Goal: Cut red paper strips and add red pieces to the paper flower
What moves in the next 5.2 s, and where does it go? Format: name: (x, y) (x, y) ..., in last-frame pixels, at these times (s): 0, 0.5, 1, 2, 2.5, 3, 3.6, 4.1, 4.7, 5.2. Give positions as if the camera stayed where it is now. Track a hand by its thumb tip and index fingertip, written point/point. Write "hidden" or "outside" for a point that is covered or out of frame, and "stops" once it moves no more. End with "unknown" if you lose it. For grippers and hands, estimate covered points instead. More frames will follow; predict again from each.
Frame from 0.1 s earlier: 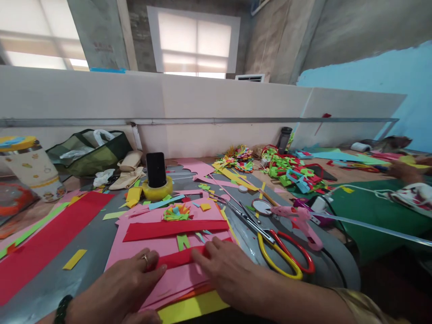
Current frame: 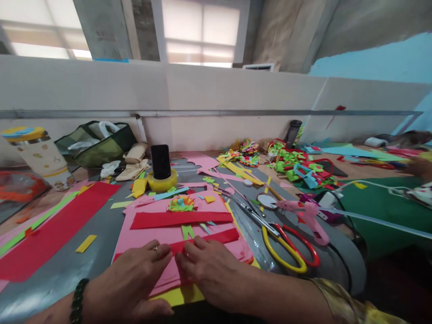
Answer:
folded red paper strip: (180, 247) (181, 245) (178, 235) (170, 250) (179, 245) (175, 246) (169, 251) (172, 250) (170, 249) (168, 249)
black-handled craft knife: (260, 221) (260, 221) (260, 221) (260, 221) (260, 221) (265, 223) (266, 215) (264, 241) (262, 262) (261, 268)
left hand: (176, 311)/(178, 264) (142, 306)/(140, 262) (147, 302)/(141, 260) (223, 290)/(212, 240) (157, 288)/(148, 249) (173, 283)/(162, 245) (197, 247)/(202, 239) (202, 248)/(209, 243) (206, 253)/(213, 239) (227, 300)/(221, 245)
right hand: (197, 272)/(187, 261) (240, 247)/(228, 249) (210, 257)/(202, 254) (242, 243)/(234, 230) (217, 256)/(215, 247) (266, 229)/(265, 225) (277, 221)/(277, 225) (282, 252)/(277, 248) (276, 265)/(268, 263) (279, 274)/(268, 272)

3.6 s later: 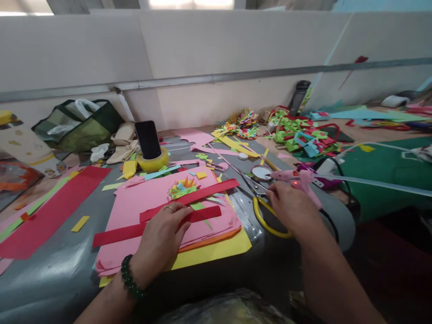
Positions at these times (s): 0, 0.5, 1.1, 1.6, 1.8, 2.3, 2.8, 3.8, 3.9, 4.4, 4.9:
folded red paper strip: (159, 226) (161, 224) (159, 223) (157, 224) (157, 224) (157, 224) (158, 227) (166, 225) (167, 225) (168, 223) (178, 221)
black-handled craft knife: (260, 187) (255, 211) (252, 230) (250, 236) (250, 238) (241, 238) (244, 230) (242, 231) (239, 228) (236, 231) (239, 225)
left hand: (187, 220)/(192, 213) (191, 221)/(199, 217) (195, 225)/(202, 212) (214, 265)/(211, 217) (213, 265)/(211, 217) (215, 261)/(211, 217) (209, 258)/(201, 214) unknown
right hand: (270, 192)/(271, 195) (272, 220)/(267, 217) (264, 233)/(257, 231) (266, 241)/(256, 238) (263, 242)/(254, 240) (254, 240)/(245, 240) (253, 233)/(245, 232) (251, 234)/(243, 231) (249, 232)/(242, 228) (248, 237)/(240, 234) (246, 229)/(242, 226)

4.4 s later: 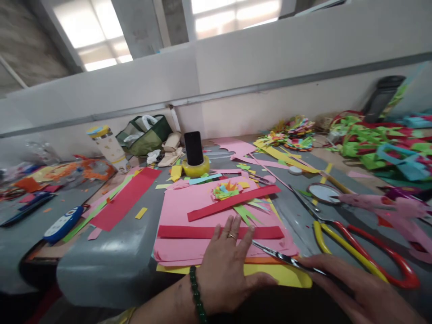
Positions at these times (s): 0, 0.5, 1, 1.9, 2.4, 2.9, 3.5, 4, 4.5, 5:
folded red paper strip: (213, 232) (224, 232) (224, 231) (226, 232) (227, 232) (220, 233) (223, 232) (223, 231) (225, 231) (228, 228)
black-handled craft knife: (290, 260) (291, 254) (278, 258) (273, 259) (247, 263) (243, 261) (213, 261) (191, 259) (317, 228) (314, 222)
left hand: (276, 279)/(254, 226) (260, 275)/(240, 223) (248, 280)/(234, 228) unknown
right hand: (310, 272)/(298, 265) (307, 262)/(298, 256) (299, 266)/(286, 263) (290, 263)/(279, 262) (262, 269)/(250, 272) (259, 266)/(250, 268) (230, 263)/(223, 270) (202, 260)/(197, 265) (343, 243)/(336, 237) (327, 231)/(322, 227)

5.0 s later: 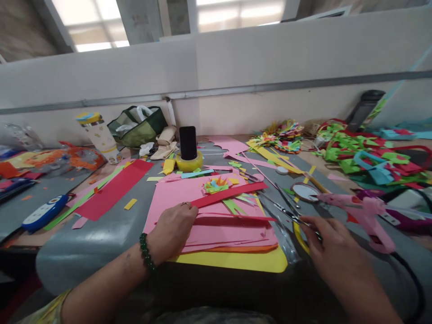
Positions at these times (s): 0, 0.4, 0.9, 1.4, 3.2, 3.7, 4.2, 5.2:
folded red paper strip: (216, 221) (205, 185) (196, 187) (196, 195) (137, 188) stops
red paper strip: (227, 193) (227, 193) (212, 199) (202, 207) (138, 190) stops
wide red paper sheet: (117, 189) (117, 189) (117, 189) (117, 189) (112, 176) (140, 193) (216, 242) (203, 221)
black-handled craft knife: (294, 216) (288, 223) (299, 235) (299, 235) (299, 235) (299, 235) hidden hidden
left hand: (189, 217)/(194, 221) (204, 190)/(197, 193) (198, 194)/(194, 199) (209, 191)/(206, 196) (104, 166)/(100, 167) unknown
right hand: (304, 224)/(300, 221) (293, 228)/(291, 223) (228, 197)/(229, 198) (227, 198)/(225, 202) unknown

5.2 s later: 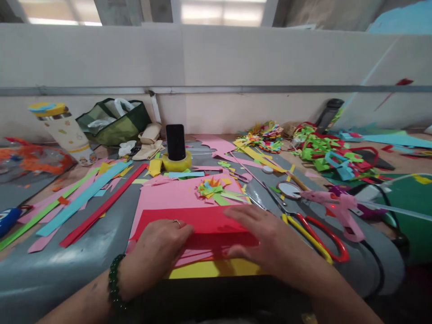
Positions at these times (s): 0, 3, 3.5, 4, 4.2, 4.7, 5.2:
wide red paper sheet: (199, 229) (188, 224) (188, 226) (192, 223) (189, 223) (193, 222) (193, 223)
right hand: (232, 238)/(223, 212) (255, 212)/(256, 207) (254, 212)/(256, 211) (246, 207)/(251, 212) (238, 209)/(245, 215) (237, 212)/(244, 217) (238, 213)/(241, 209)

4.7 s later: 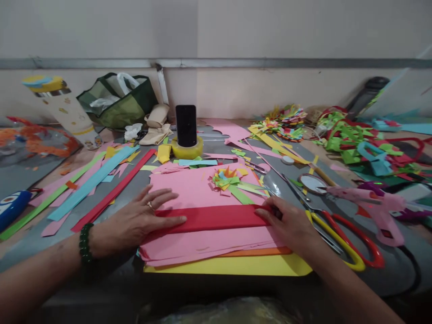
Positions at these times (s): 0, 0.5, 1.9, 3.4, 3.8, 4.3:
wide red paper sheet: (209, 218) (209, 218) (227, 218) (260, 217) (214, 218) (220, 217)
left hand: (158, 217)/(184, 217) (144, 271)/(171, 235) (222, 283)/(232, 233) (298, 298)/(272, 238) (256, 323)/(238, 227) (188, 286)/(172, 227)
right hand: (256, 208)/(263, 213) (256, 208)/(259, 204) (260, 210)/(260, 203) (270, 206)/(267, 201) (267, 205)/(264, 200) (264, 203)/(263, 197)

